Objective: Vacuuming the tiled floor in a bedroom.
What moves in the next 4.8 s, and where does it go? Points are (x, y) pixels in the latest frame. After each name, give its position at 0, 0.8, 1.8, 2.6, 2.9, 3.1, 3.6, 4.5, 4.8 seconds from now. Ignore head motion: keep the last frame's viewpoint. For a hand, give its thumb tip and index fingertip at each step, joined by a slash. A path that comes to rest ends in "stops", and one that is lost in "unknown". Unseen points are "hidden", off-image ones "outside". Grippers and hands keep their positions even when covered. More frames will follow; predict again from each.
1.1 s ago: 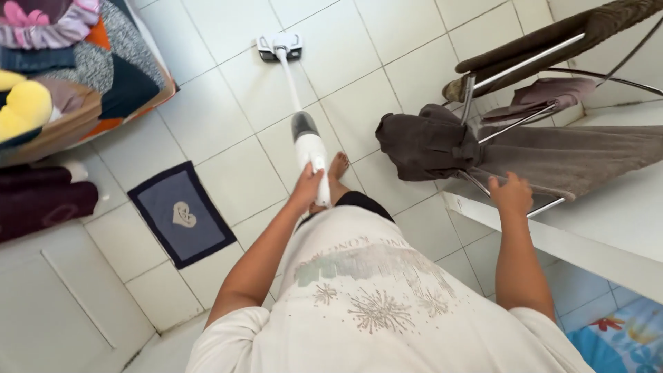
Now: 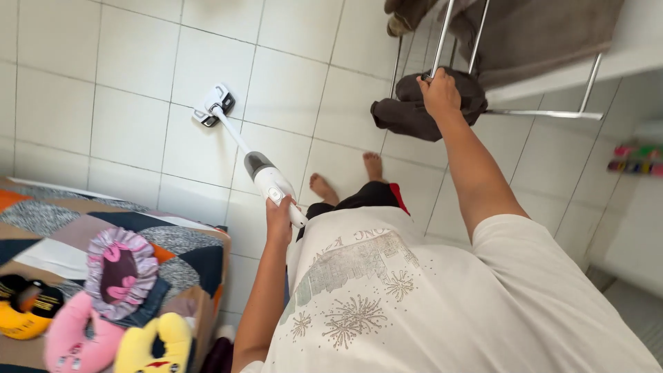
white stick vacuum cleaner: (256, 163) (263, 164) (271, 194) (265, 206) (254, 201) (245, 190) (229, 163) (65, 37) outside
metal drying rack with towels: (487, 57) (475, 143) (512, 113) (495, 99) (486, 81) (479, 67) (479, 67) hidden hidden
left hand: (290, 196)/(285, 193) (285, 192)/(280, 187) (283, 225)/(280, 221) (291, 223)/(287, 221) (285, 209)/(281, 206) (285, 191)/(282, 185) (277, 172)/(281, 156) (170, 185)/(174, 188) (114, 170)/(119, 174)
right hand: (417, 79)/(435, 80) (527, 231)/(527, 221) (551, 192)/(548, 185) (578, 179)/(574, 173) unknown

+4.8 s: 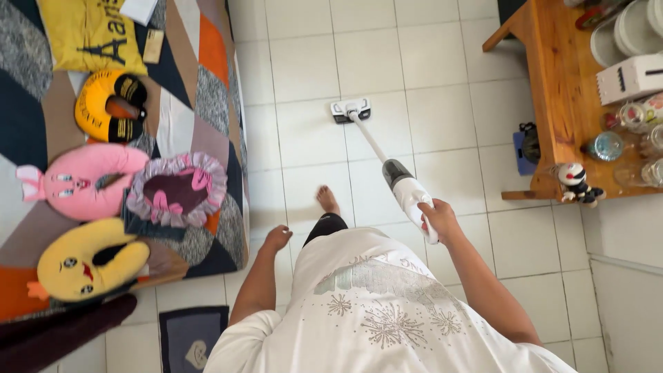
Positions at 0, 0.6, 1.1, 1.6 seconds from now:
white stick vacuum cleaner: (393, 170) (372, 55) outside outside
left hand: (295, 229)/(290, 226) (333, 108)/(331, 107) (282, 80)/(276, 84) (256, 3)/(251, 8)
right hand: (419, 205)/(420, 208) (395, 82)/(397, 89) outside outside

